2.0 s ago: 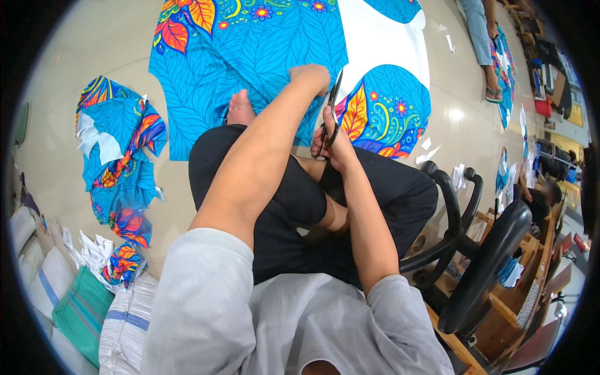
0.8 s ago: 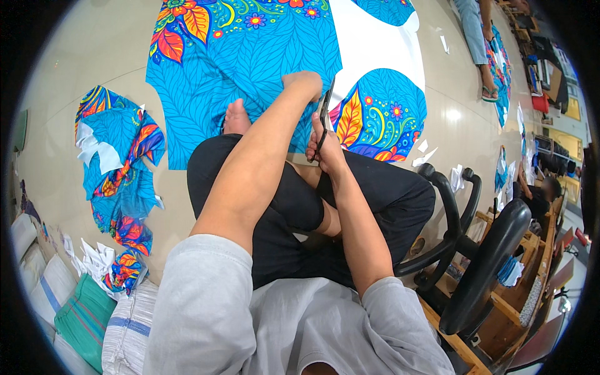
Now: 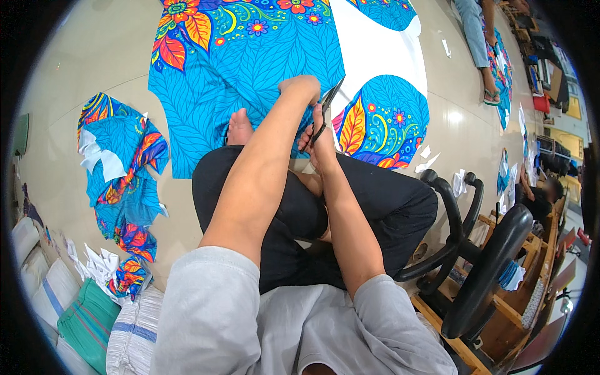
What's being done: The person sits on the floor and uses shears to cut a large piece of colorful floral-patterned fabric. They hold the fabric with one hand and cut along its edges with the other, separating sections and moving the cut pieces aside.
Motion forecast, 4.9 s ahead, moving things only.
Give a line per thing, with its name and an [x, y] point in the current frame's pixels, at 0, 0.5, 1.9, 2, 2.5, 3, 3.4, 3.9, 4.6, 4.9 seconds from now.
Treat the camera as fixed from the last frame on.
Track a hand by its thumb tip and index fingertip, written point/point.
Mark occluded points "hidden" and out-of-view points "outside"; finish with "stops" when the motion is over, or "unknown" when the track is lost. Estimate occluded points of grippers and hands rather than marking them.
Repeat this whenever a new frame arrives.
black fabric shears: [324, 111] [323, 105] [324, 97] [323, 97] [361, 108] [351, 114] [364, 120] [342, 157] [336, 142] [333, 135]
large blue floral fabric panel: [247, 66] [247, 66] [247, 64] [247, 64] [247, 61] [245, 52] [244, 62] [242, 72] stops
left hand: [309, 103]/[305, 94] [309, 105]/[306, 96] [309, 102]/[302, 101] [308, 103]/[301, 102] [316, 88]/[301, 63] [284, 109]/[262, 61] [283, 125]/[263, 79] [304, 116]/[304, 103] stops
right hand: [320, 105]/[314, 133] [319, 100]/[309, 126] [322, 92]/[311, 115] [320, 92]/[309, 115] [347, 120]/[341, 139] [346, 138]/[362, 143] [353, 144]/[360, 153] [349, 154]/[336, 182] [333, 136]/[330, 159] [329, 132]/[325, 148]

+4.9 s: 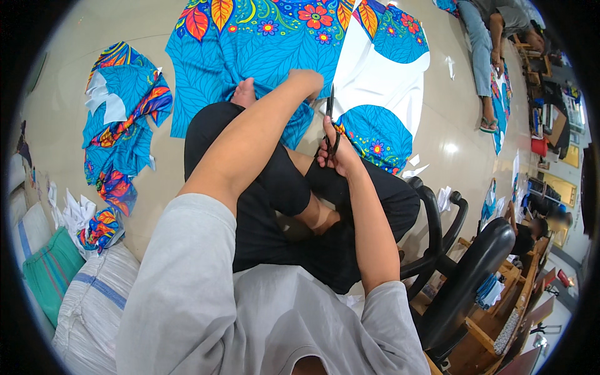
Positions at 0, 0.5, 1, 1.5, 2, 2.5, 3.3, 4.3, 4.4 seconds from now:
black fabric shears: [329, 122] [330, 122] [330, 122] [329, 122] [331, 111] [329, 109] [331, 98] stops
left hand: [306, 101]/[310, 92] [308, 103]/[311, 92] [308, 105]/[310, 92] [308, 103]/[310, 91] [309, 105]/[308, 91] [309, 105]/[308, 92] [319, 99]/[312, 58] stops
right hand: [325, 117]/[319, 134] [326, 116]/[326, 143] [325, 115]/[325, 143] [321, 120]/[327, 146] [325, 110]/[325, 137] [321, 107]/[325, 134] [325, 97]/[325, 126] [318, 98]/[316, 123] [322, 96]/[318, 121]

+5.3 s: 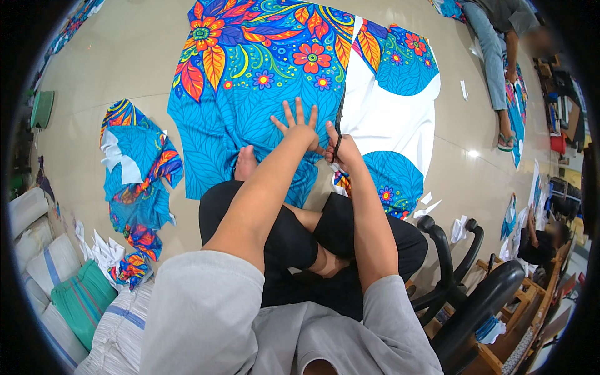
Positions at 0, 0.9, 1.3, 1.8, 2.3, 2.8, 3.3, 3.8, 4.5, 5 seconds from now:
black fabric shears: [338, 127] [344, 102] [342, 105] [341, 109] [345, 95] [347, 88] [348, 82] [346, 85] [345, 87] [350, 73]
right hand: [330, 120]/[331, 146] [342, 99]/[340, 127] [337, 100]/[336, 126] [333, 103]/[334, 128] [342, 90]/[338, 116] [341, 83]/[338, 108] [342, 75]/[341, 100] [339, 76]/[343, 101] [337, 80]/[337, 102] [344, 67]/[343, 89]

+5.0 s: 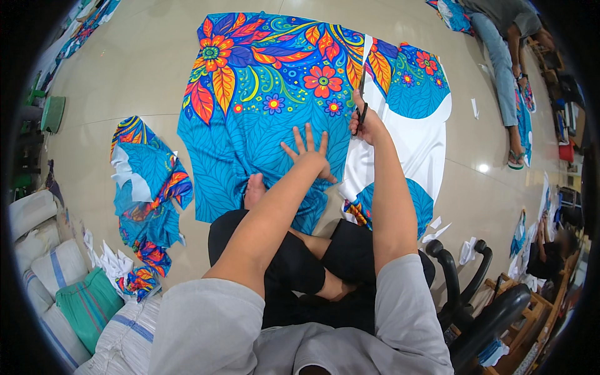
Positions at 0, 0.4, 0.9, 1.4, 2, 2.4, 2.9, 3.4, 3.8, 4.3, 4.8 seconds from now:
black fabric shears: [361, 97] [360, 99] [362, 84] [362, 80] [362, 83] [365, 73] [363, 73] [366, 63] [366, 64] [369, 57] [369, 58]
right hand: [355, 90]/[354, 113] [350, 91]/[355, 114] [356, 77]/[356, 100] [360, 73]/[359, 98] [355, 77]/[359, 99] [361, 67]/[359, 90] [356, 67]/[360, 87] [359, 56]/[364, 78] [358, 53]/[363, 75] [362, 44]/[366, 65] [358, 48]/[366, 65]

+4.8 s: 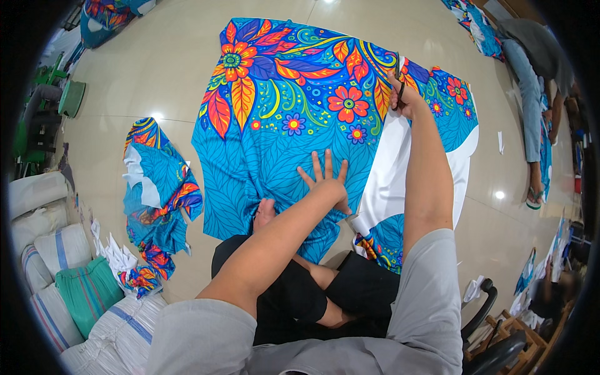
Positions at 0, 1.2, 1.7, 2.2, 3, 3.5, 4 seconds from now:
black fabric shears: [398, 81] [406, 261] [403, 259] [402, 257] [415, 262] [402, 253] [399, 263]
large blue floral fabric panel: [292, 137] [275, 109] [101, 146] [148, 182] stops
white fabric with blue floral patches: [398, 169] [398, 169] [398, 169] [398, 169] [366, 141] [316, 117] [316, 117]
left hand: [353, 213]/[342, 163] [272, 122]/[268, 114] unknown
right hand: [389, 69]/[395, 88] [393, 263]/[388, 277] [388, 261]/[384, 273] [383, 264]/[375, 270] [397, 269]/[385, 279] [384, 263]/[371, 270] [380, 272]/[371, 279]

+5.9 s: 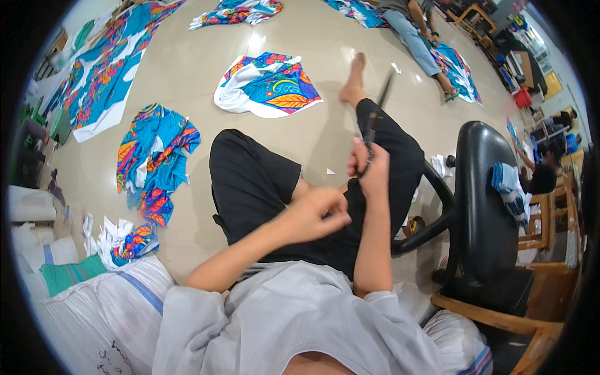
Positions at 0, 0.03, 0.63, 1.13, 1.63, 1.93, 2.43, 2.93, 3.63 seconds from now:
black fabric shears: [373, 124] [383, 126] [392, 129] [356, 131] [352, 132] [348, 136] [338, 144] [337, 146] [330, 152]
white fabric with blue floral patches: [265, 85] [265, 85] [265, 85] [265, 85] [316, 123] [228, 98] [231, 106] [234, 118] [238, 126]
left hand: [348, 222]/[343, 211] [351, 234]/[348, 220] [339, 247]/[338, 245] [285, 125]/[283, 111] [280, 107]/[274, 92] [241, 113]/[232, 102] [288, 153]/[278, 138] [297, 160]/[288, 158] [302, 131]/[296, 110]
right hand: [355, 140]/[352, 155] [363, 142]/[360, 157] [376, 141]/[374, 156] [348, 145]/[349, 155] [343, 142]/[343, 152] [340, 144]/[341, 154] [332, 154]/[332, 164] [331, 153]/[332, 163] [322, 159]/[324, 172]

